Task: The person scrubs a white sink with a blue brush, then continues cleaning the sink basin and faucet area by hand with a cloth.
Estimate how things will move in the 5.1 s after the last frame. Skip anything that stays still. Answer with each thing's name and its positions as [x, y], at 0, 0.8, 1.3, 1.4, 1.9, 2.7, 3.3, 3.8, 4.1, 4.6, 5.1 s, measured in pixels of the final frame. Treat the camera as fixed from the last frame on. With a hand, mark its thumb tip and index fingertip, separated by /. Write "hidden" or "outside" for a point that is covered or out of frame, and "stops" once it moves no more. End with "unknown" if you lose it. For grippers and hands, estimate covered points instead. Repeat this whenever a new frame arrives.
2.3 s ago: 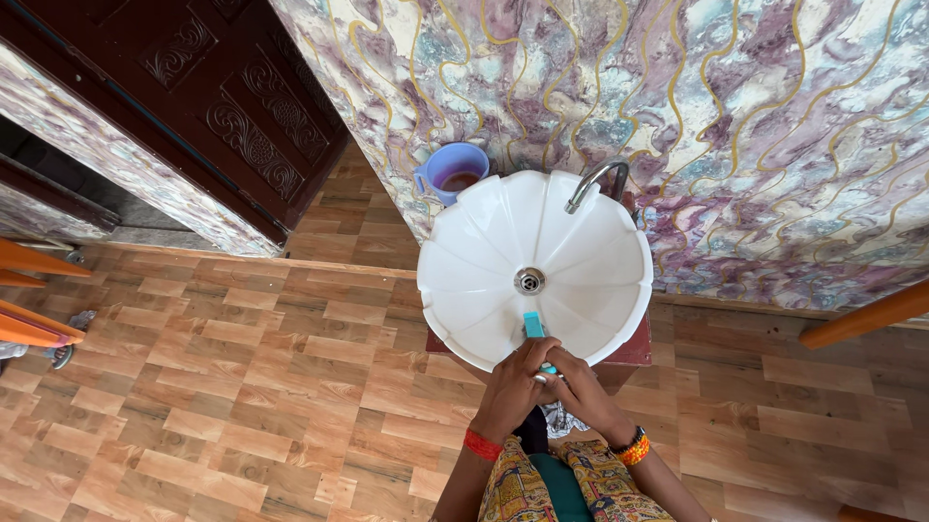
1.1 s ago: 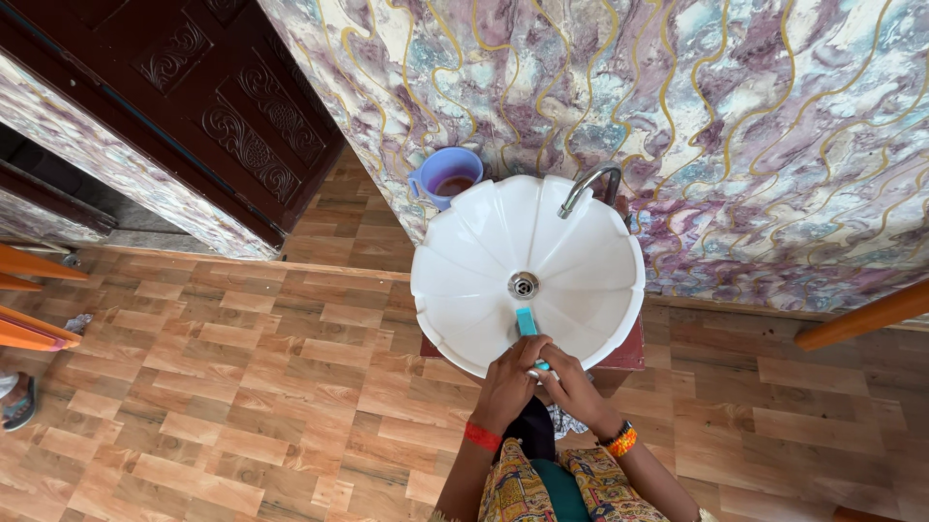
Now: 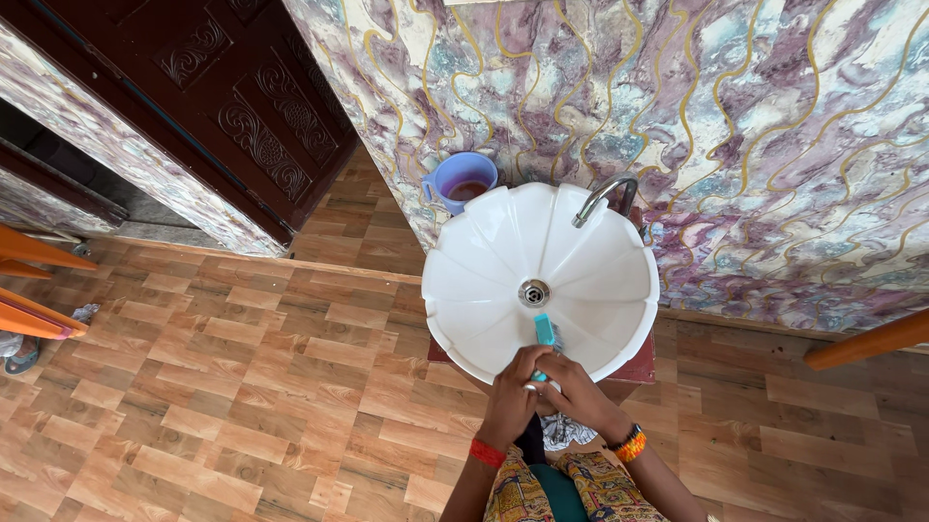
blue scrub brush: [544, 332] [550, 350] [545, 349] [543, 348] [528, 350] [521, 352] [487, 367] [502, 373] [511, 338] [530, 325] [527, 335]
left hand: [541, 379]/[549, 346] [551, 397]/[557, 365] [549, 390]/[554, 364] [548, 398]/[552, 369] [546, 380]/[553, 350] [556, 390]/[569, 361] [578, 395]/[587, 370] [579, 391]/[593, 359] [549, 374]/[560, 342] [551, 364]/[559, 334] [563, 357]/[565, 335]
right hand: [531, 383]/[533, 374] [541, 407]/[539, 391] [538, 404]/[537, 390] [539, 409]/[539, 392] [548, 377]/[543, 370] [568, 390]/[560, 380] [599, 400]/[576, 388] [599, 389]/[576, 380] [551, 372]/[548, 367] [550, 361]/[545, 351] [559, 355]/[555, 350]

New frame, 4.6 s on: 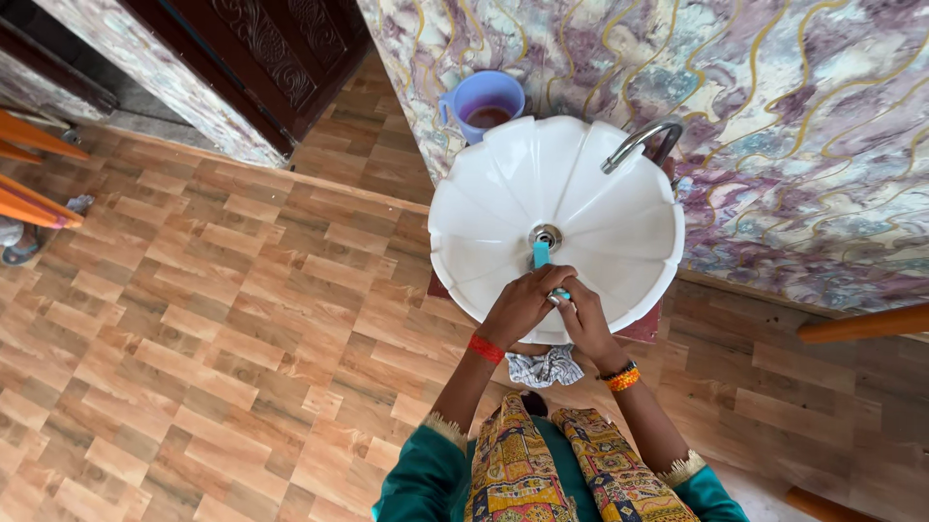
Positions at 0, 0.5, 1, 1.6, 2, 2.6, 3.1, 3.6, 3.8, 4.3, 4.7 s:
blue scrub brush: [541, 257] [537, 266] [552, 271] [551, 265] [544, 272] [542, 273] [540, 271] [533, 275] [534, 279] [554, 280] [551, 263]
left hand: [557, 298]/[572, 269] [572, 293]/[578, 270] [579, 294]/[588, 269] [570, 304]/[584, 276] [564, 334]/[573, 294] [561, 324]/[573, 294] [560, 317]/[574, 290] [550, 326]/[566, 300] [556, 324]/[567, 298] [549, 325]/[566, 295] [547, 308]/[561, 279]
right hand: [557, 295]/[553, 284] [567, 290]/[563, 285] [574, 296]/[570, 287] [568, 306]/[563, 295] [559, 318]/[557, 308] [562, 321]/[558, 311] [560, 318]/[557, 311] [550, 329]/[546, 313] [551, 326]/[551, 316] [542, 329]/[546, 321] [532, 316]/[543, 307]

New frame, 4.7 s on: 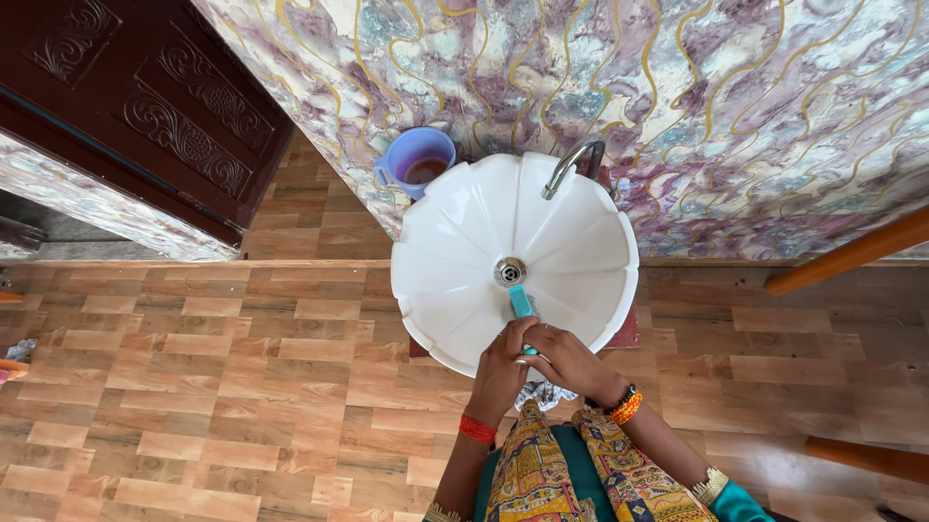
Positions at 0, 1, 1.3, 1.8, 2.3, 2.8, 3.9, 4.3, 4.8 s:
blue scrub brush: [521, 303] [531, 299] [524, 311] [524, 306] [521, 316] [522, 318] [483, 313] [484, 326] [476, 325]
left hand: [531, 347]/[535, 317] [545, 341]/[547, 312] [540, 355]/[545, 325] [544, 345]/[544, 314] [543, 364]/[550, 335] [539, 364]/[549, 331] [536, 349]/[547, 326] [542, 367]/[551, 344] [548, 361]/[556, 342]
right hand: [519, 359]/[527, 347] [537, 346]/[535, 337] [539, 357]/[536, 346] [538, 347]/[537, 338] [541, 369]/[535, 353] [542, 367]/[539, 359] [544, 356]/[534, 343] [555, 379]/[552, 355] [568, 376]/[555, 350]

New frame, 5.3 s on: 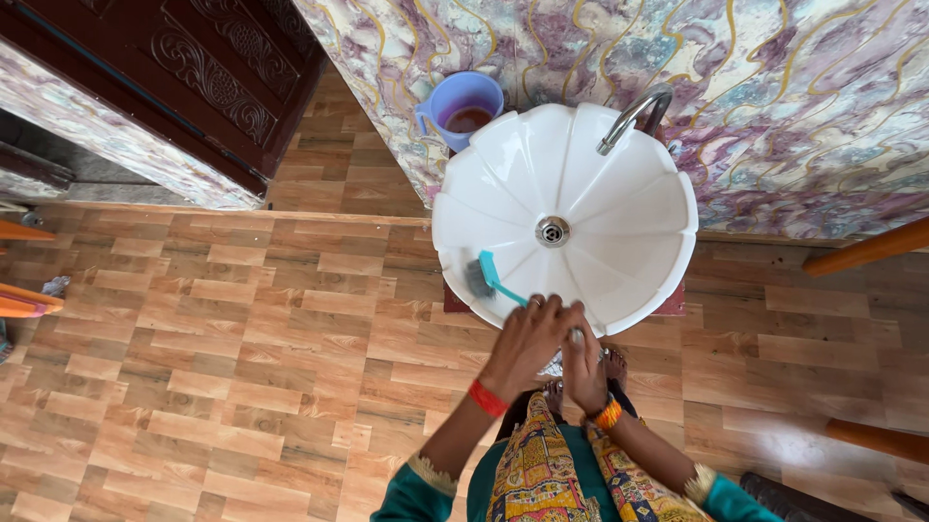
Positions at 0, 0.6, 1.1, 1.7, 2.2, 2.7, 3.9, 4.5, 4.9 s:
blue scrub brush: [489, 274] [486, 257] [487, 259] [513, 267] [526, 265] [533, 264] [555, 279] [549, 273] [552, 285]
left hand: [556, 319]/[574, 300] [539, 300]/[555, 278] [537, 303]/[551, 278] [539, 322]/[558, 291] [548, 315]/[561, 282] [554, 312]/[564, 282] [575, 337]/[585, 306] [573, 320]/[587, 295] [578, 347]/[587, 314]
right hand: [570, 334]/[563, 309] [556, 313]/[555, 290] [553, 313]/[547, 292] [555, 326]/[545, 300] [555, 318]/[549, 302] [559, 313]/[559, 309] [575, 346]/[570, 328] [575, 330]/[570, 315] [579, 349]/[573, 335]

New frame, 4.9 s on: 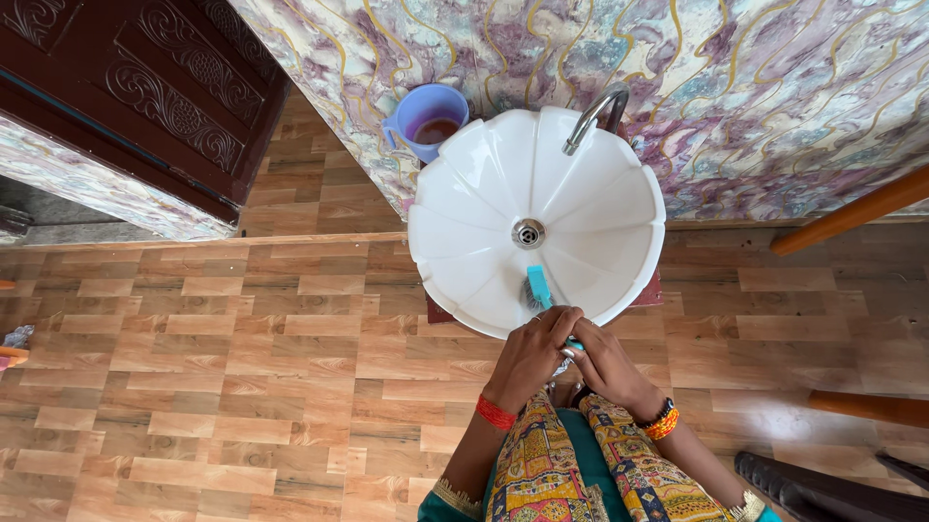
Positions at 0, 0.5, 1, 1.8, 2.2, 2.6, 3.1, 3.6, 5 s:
blue scrub brush: [539, 286] [539, 283] [546, 288] [539, 260] [540, 260] [534, 281] [527, 286] [523, 284] [531, 293]
left hand: [570, 344]/[575, 310] [564, 338]/[571, 311] [561, 347]/[563, 317] [556, 307]/[561, 280] [555, 305]/[559, 281] [554, 325]/[564, 300] [558, 318]/[571, 298] [555, 317]/[571, 293] [565, 338]/[570, 310]
right hand: [571, 346]/[564, 333] [565, 345]/[561, 333] [556, 353]/[559, 343] [556, 311]/[556, 303] [555, 309]/[555, 303] [563, 333]/[558, 324] [569, 331]/[562, 318] [569, 331]/[560, 318] [570, 345]/[562, 334]

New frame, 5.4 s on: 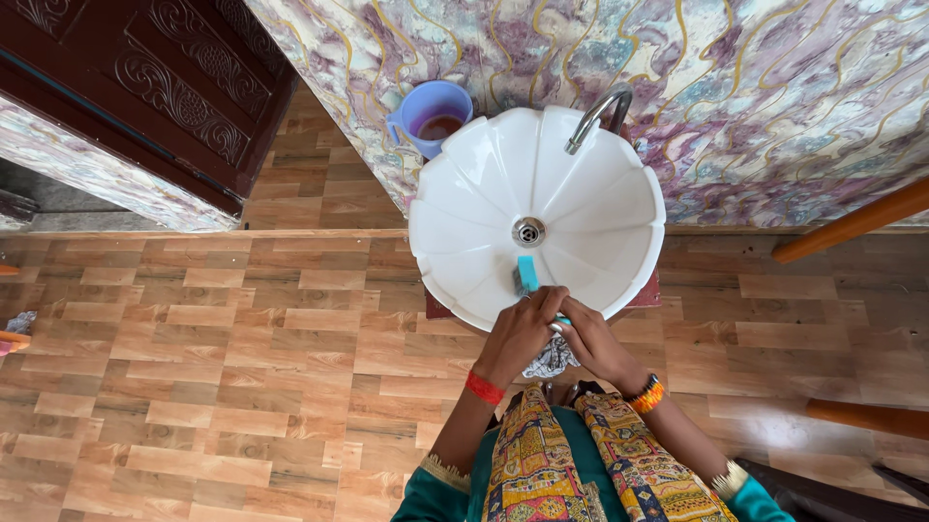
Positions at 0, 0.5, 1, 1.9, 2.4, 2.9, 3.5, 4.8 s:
blue scrub brush: [527, 274] [529, 272] [530, 265] [559, 274] [585, 264] [577, 263] [587, 256] [584, 253]
left hand: [555, 317]/[561, 290] [559, 315]/[565, 286] [555, 315]/[561, 286] [553, 348]/[550, 299] [565, 327]/[567, 282] [572, 316]/[579, 275] [567, 317]/[576, 270] [572, 304]/[577, 261]
right hand: [560, 323]/[554, 310] [564, 318]/[559, 310] [558, 317]/[555, 306] [526, 357]/[528, 335] [539, 335]/[543, 312] [562, 326]/[559, 308] [563, 316]/[556, 299] [567, 303]/[562, 288]

